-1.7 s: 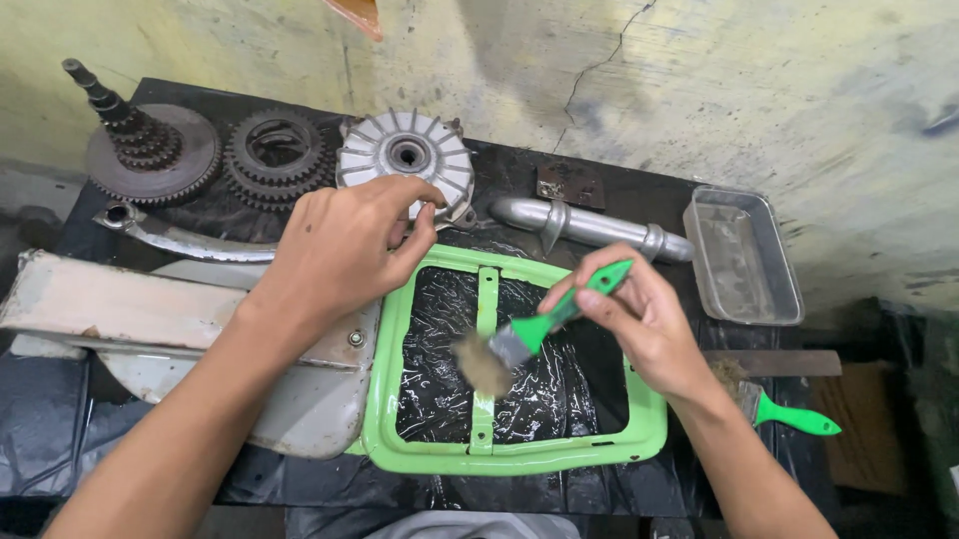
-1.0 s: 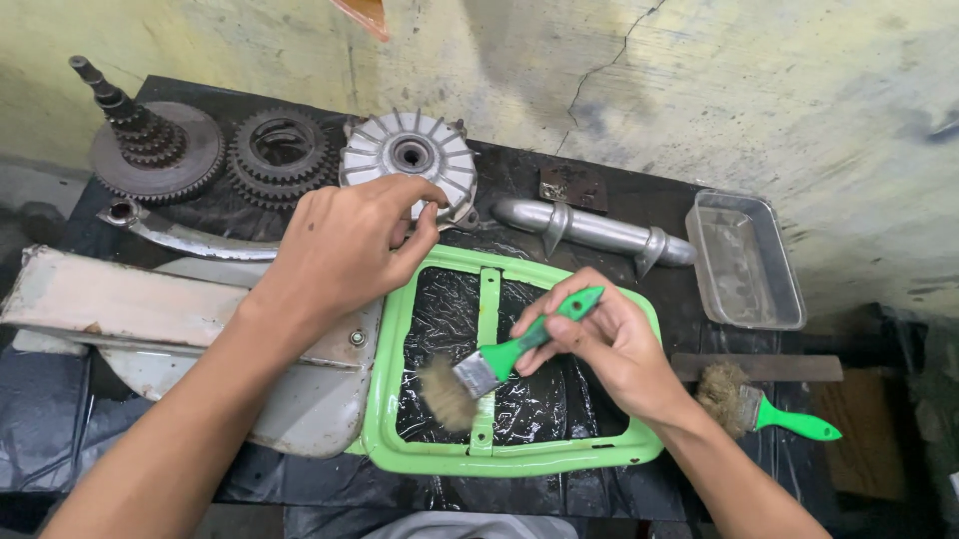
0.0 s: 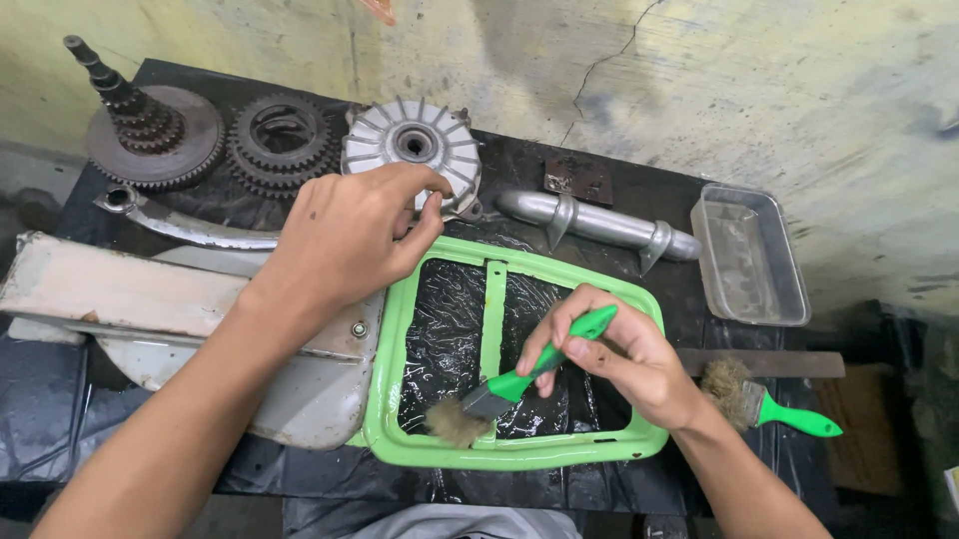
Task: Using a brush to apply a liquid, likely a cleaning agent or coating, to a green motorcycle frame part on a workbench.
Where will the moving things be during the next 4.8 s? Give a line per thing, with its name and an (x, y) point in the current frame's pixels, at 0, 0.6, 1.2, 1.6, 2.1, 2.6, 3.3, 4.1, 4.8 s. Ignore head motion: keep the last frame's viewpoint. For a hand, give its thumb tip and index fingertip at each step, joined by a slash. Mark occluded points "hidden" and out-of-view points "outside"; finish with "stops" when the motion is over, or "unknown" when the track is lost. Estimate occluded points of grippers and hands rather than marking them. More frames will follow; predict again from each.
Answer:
green-handled paintbrush: (514, 383) (537, 364) (562, 380) (607, 374) (687, 313) (700, 303) (652, 266) (709, 279) (686, 299)
right hand: (569, 341)/(553, 349) (599, 317)/(586, 319) (601, 327)/(591, 337) (653, 314)/(639, 323) (729, 260)/(717, 263) (748, 249)/(736, 254) (713, 238)/(701, 231) (758, 222)/(755, 232) (714, 264)/(719, 251)

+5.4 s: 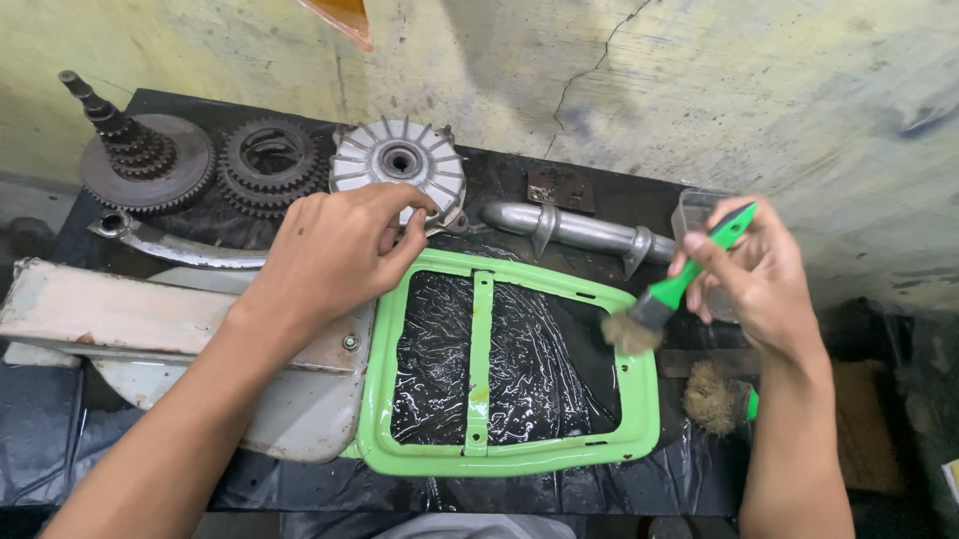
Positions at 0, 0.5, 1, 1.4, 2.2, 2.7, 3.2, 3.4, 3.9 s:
green-handled paintbrush: (673, 286) (677, 280) (649, 267) (668, 285) (769, 251) (764, 227) (747, 225) (768, 224) (758, 223)
right hand: (689, 242)/(712, 226) (688, 238)/(709, 227) (677, 225)/(703, 218) (682, 225)/(708, 226) (819, 210)/(850, 204) (786, 203)/(786, 201) (774, 190)/(767, 196) (806, 191)/(813, 201) (779, 191)/(789, 199)

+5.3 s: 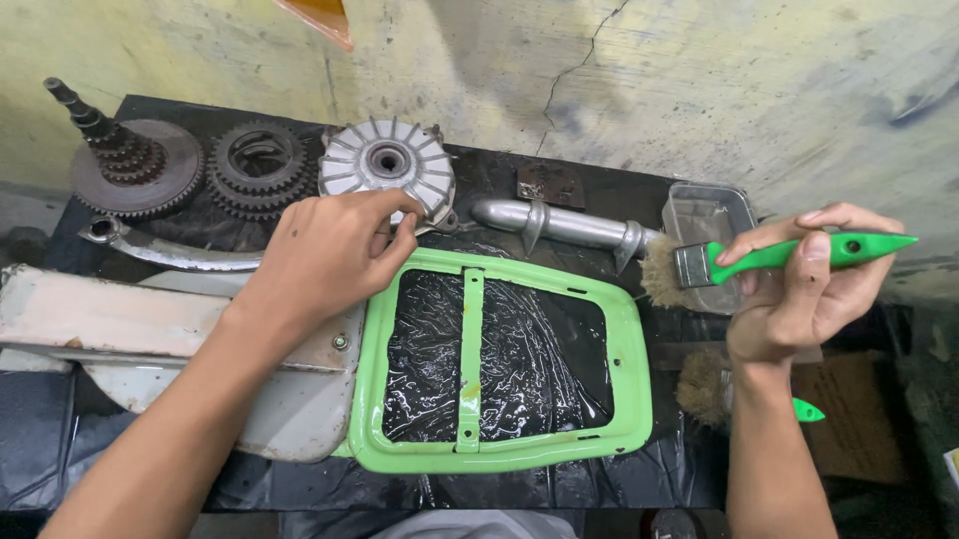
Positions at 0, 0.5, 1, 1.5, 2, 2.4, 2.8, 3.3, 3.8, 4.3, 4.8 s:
green-handled paintbrush: (757, 259) (757, 294) (727, 288) (647, 303) (624, 333) (609, 271) (603, 292) (600, 345) (602, 337) (616, 353) (616, 438)
right hand: (818, 233)/(815, 226) (816, 266)/(807, 261) (768, 253)/(760, 252) (670, 263)/(663, 255) (633, 292)/(624, 286) (646, 244)/(638, 229) (629, 254)/(619, 244) (601, 301)/(583, 285) (607, 296)/(599, 281) (635, 300)/(625, 288) (600, 443)/(585, 414)

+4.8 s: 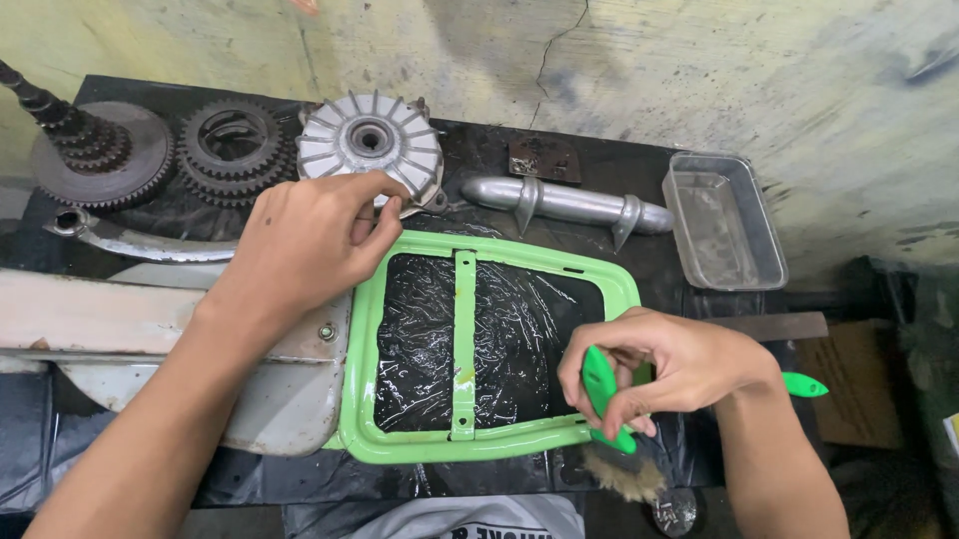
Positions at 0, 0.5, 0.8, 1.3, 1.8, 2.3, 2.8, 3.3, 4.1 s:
green-handled paintbrush: (613, 428) (590, 440) (659, 418) (631, 314) (598, 329) (596, 325) (584, 290) (597, 301) (599, 297)
left hand: (391, 207)/(392, 206) (390, 207)/(392, 205) (389, 210)/(392, 206) (387, 210)/(390, 208) (388, 211)/(392, 207) (387, 210)/(394, 205) (388, 210)/(392, 206) (389, 211)/(390, 208) (411, 234)/(417, 189)
right hand: (596, 434)/(580, 404) (588, 435)/(572, 413) (612, 421)/(582, 401) (639, 255)/(608, 243) (596, 269)/(567, 260) (604, 273)/(586, 270) (617, 251)/(604, 242) stops

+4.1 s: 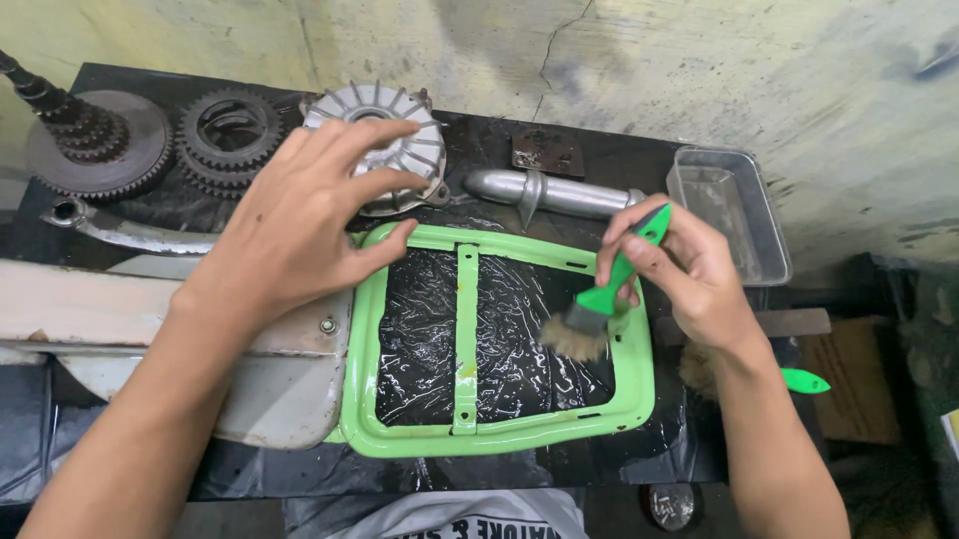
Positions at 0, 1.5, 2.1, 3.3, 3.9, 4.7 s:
green-handled paintbrush: (604, 292) (586, 304) (602, 272) (600, 274) (591, 285) (587, 298)
left hand: (415, 227)/(420, 182) (344, 171)/(343, 149) (345, 172)/(347, 155) (337, 172)/(339, 154) stops
right hand: (628, 243)/(612, 241) (611, 251)/(599, 250) (645, 222)/(630, 220) (634, 225)/(620, 221) (625, 235)/(610, 230) (613, 251)/(596, 246)

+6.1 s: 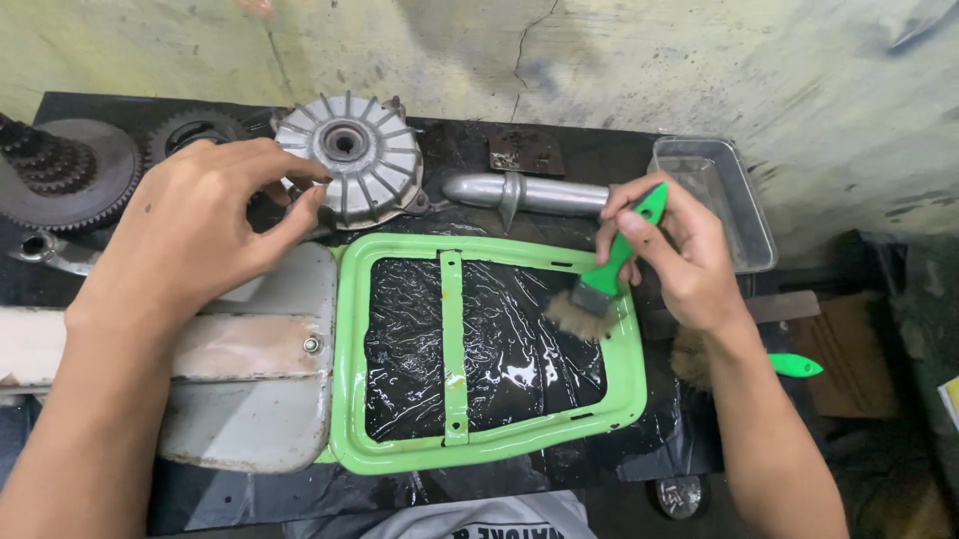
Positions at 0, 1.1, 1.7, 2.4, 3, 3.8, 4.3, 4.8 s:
green-handled paintbrush: (605, 273) (598, 283) (619, 263) (642, 282) (645, 274) (643, 252) (641, 239) (566, 238)
right hand: (625, 215)/(612, 219) (626, 215)/(612, 217) (652, 199)/(629, 194) (645, 221)/(626, 231) (663, 220)/(653, 217) (670, 201)/(667, 200) (671, 192)/(671, 194) (612, 224)/(607, 217)

